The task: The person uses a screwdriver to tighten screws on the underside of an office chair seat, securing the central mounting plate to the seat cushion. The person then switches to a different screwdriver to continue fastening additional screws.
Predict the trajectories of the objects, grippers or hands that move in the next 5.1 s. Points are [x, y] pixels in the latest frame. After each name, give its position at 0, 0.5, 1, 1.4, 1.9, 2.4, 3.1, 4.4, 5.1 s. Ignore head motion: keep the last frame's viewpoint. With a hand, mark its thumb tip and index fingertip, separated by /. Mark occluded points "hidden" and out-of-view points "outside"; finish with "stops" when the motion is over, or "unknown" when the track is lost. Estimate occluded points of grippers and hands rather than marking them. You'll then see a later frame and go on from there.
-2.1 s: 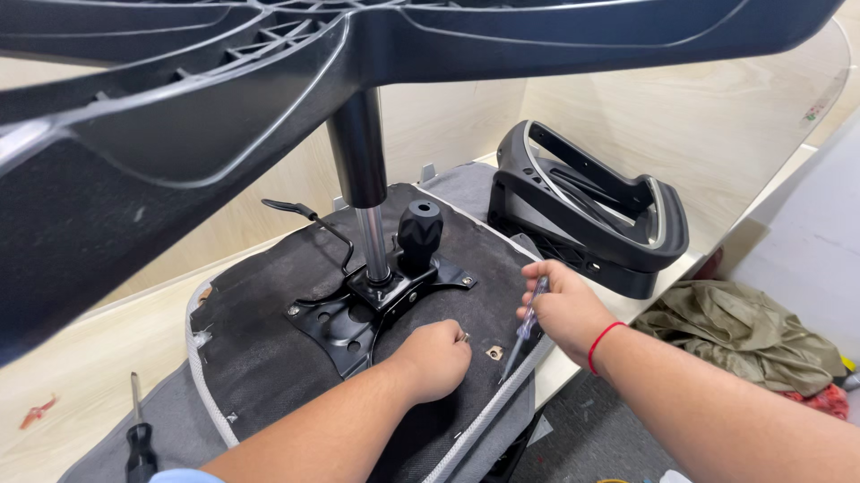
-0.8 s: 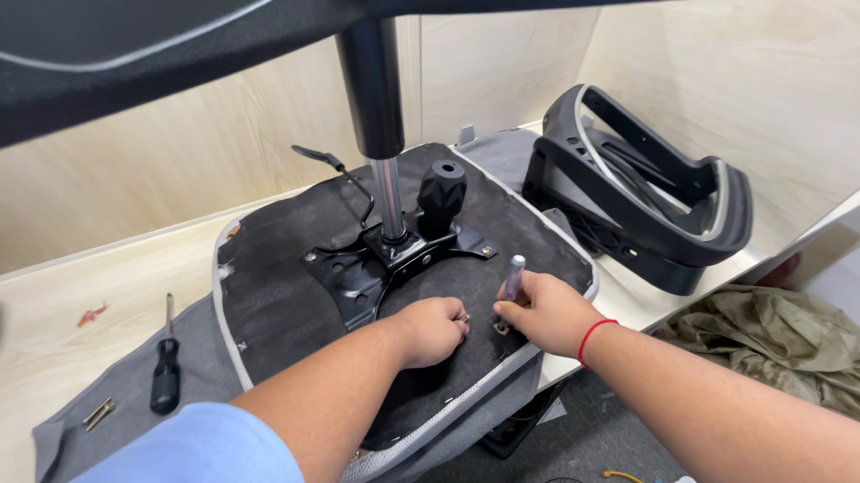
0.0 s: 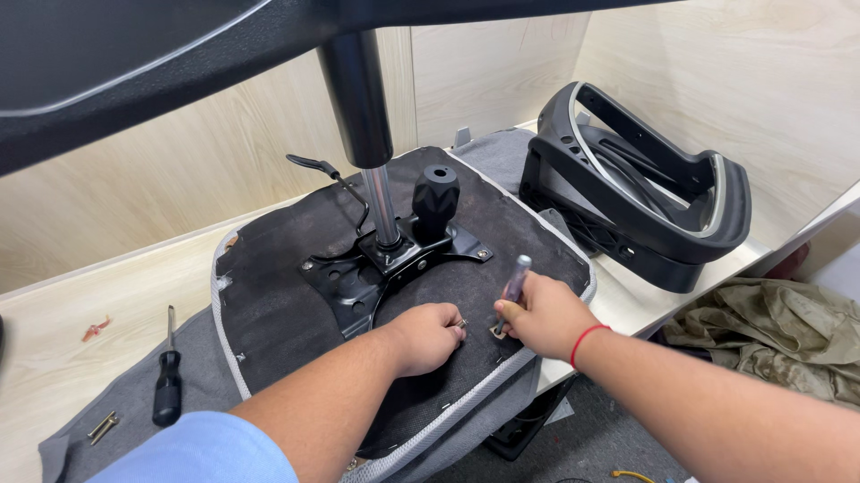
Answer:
small screwdriver with clear purple handle: [512, 290] [507, 298] [490, 291] [516, 287] [511, 300] [501, 314] [507, 308] [503, 303] [453, 290]
small metal screw: [462, 323] [464, 323] [471, 321] [490, 319] [500, 325] [498, 326] [496, 326] [496, 328] [503, 326]
left hand: [463, 333]/[461, 338] [464, 332]/[462, 336] [475, 333]/[478, 334] [475, 350]/[476, 326] [472, 374]/[477, 319] [472, 374]/[477, 321] [473, 374]/[476, 320] [472, 374]/[475, 320] [453, 260]/[464, 276]
right hand: [498, 304]/[504, 308] [497, 315]/[508, 313] [477, 313]/[478, 318] [499, 310]/[497, 314] [505, 316]/[514, 318] [499, 327]/[502, 323] [499, 334]/[496, 317] [496, 328]/[501, 326] [503, 294]/[493, 289]

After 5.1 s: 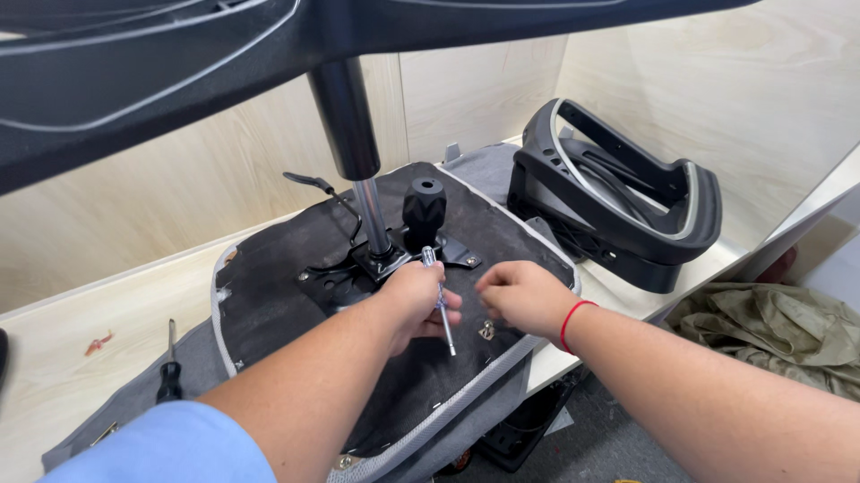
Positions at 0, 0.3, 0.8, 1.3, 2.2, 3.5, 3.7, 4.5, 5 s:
small screwdriver with clear purple handle: [438, 295] [421, 330] stops
left hand: [437, 266]/[448, 281] [429, 303]/[431, 318] [429, 305]/[431, 320] [431, 303]/[431, 321] [431, 303]/[432, 318] stops
right hand: [485, 296]/[476, 293] [485, 326]/[477, 322] [473, 331]/[476, 332] [479, 336]/[489, 331] [481, 341]/[486, 321] [481, 336]/[476, 328] [480, 333]/[476, 330] [477, 334]/[484, 327] [473, 335]/[487, 325]

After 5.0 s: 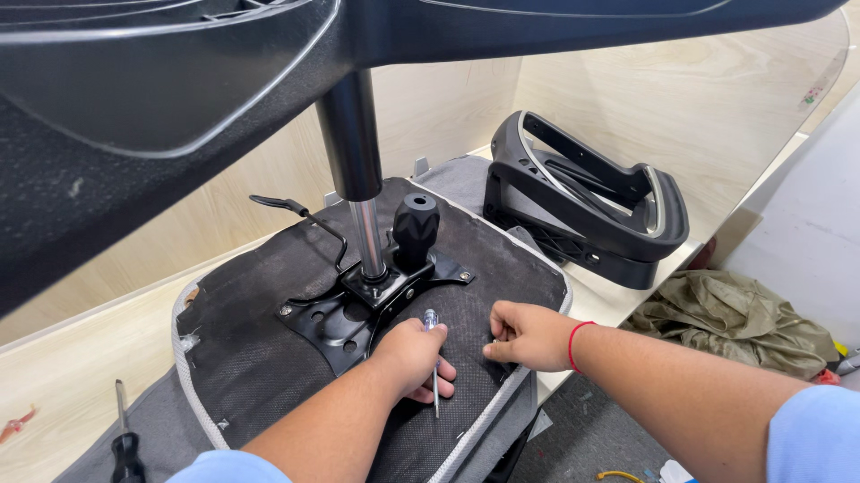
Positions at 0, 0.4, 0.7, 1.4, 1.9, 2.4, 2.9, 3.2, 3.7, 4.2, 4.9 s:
small screwdriver with clear purple handle: [433, 356] [432, 355] [432, 356] [431, 356] [432, 355] [431, 356] [432, 357] [434, 338] [432, 338] [436, 333] [519, 277]
left hand: [439, 325]/[437, 337] [439, 324]/[437, 339] [438, 327]/[437, 339] [437, 326]/[437, 341] [436, 327]/[433, 338] [437, 326]/[434, 338] [438, 327]/[433, 337] [444, 320]/[446, 342] [441, 320]/[444, 342] [432, 336]/[444, 347] [479, 317]/[490, 315]
right hand: [490, 354]/[501, 341] [492, 352]/[498, 346] [490, 352]/[503, 345] [493, 361]/[501, 350] [499, 355]/[487, 341] [492, 356]/[503, 351] [488, 355]/[501, 353] [490, 351]/[509, 349] [490, 353]/[488, 353] [484, 323]/[501, 338] [514, 268]/[520, 229]

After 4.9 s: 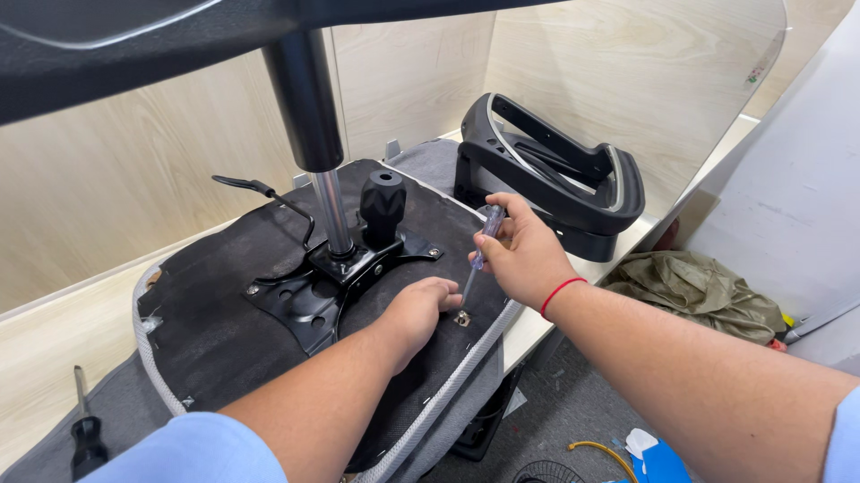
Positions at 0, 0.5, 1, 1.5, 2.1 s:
small screwdriver with clear purple handle: [482, 248] [478, 257] [470, 264] [468, 275] [478, 269]
left hand: [447, 290]/[459, 289] [446, 323]/[461, 297] [459, 316]/[463, 300] [460, 323]/[459, 299] [441, 326]/[458, 295]
right hand: [478, 239]/[483, 203] [480, 254]/[474, 220] [466, 273]/[466, 236] [466, 270]/[467, 251] [478, 250]/[492, 246]

